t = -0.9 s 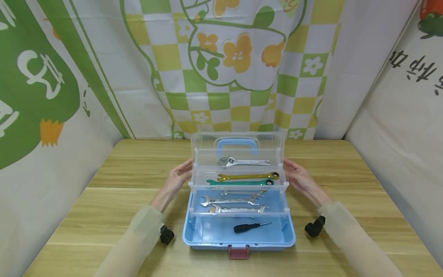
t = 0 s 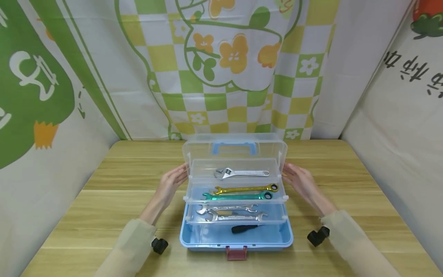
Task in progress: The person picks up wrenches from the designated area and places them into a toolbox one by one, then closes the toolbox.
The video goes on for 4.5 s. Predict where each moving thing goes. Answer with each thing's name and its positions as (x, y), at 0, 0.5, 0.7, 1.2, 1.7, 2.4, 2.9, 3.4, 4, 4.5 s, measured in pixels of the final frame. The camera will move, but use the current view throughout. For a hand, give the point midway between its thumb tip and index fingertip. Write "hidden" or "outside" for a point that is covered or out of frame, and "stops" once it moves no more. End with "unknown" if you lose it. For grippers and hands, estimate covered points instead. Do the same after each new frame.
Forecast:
blue toolbox with clear lid: (236, 195) (236, 200) (236, 201) (236, 208) (237, 208) (237, 211) stops
left hand: (180, 166) (177, 167) (177, 170) (176, 185) (176, 196) (178, 211) (178, 217) (178, 213) stops
right hand: (278, 164) (283, 167) (283, 169) (283, 181) (284, 191) (283, 206) (283, 215) (283, 216) (281, 198) (259, 211)

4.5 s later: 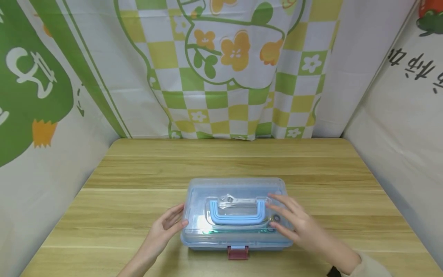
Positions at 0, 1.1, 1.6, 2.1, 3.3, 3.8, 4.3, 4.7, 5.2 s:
right hand: (261, 212) (235, 246) (234, 244) (234, 242) (237, 248) (235, 243) (234, 245) stops

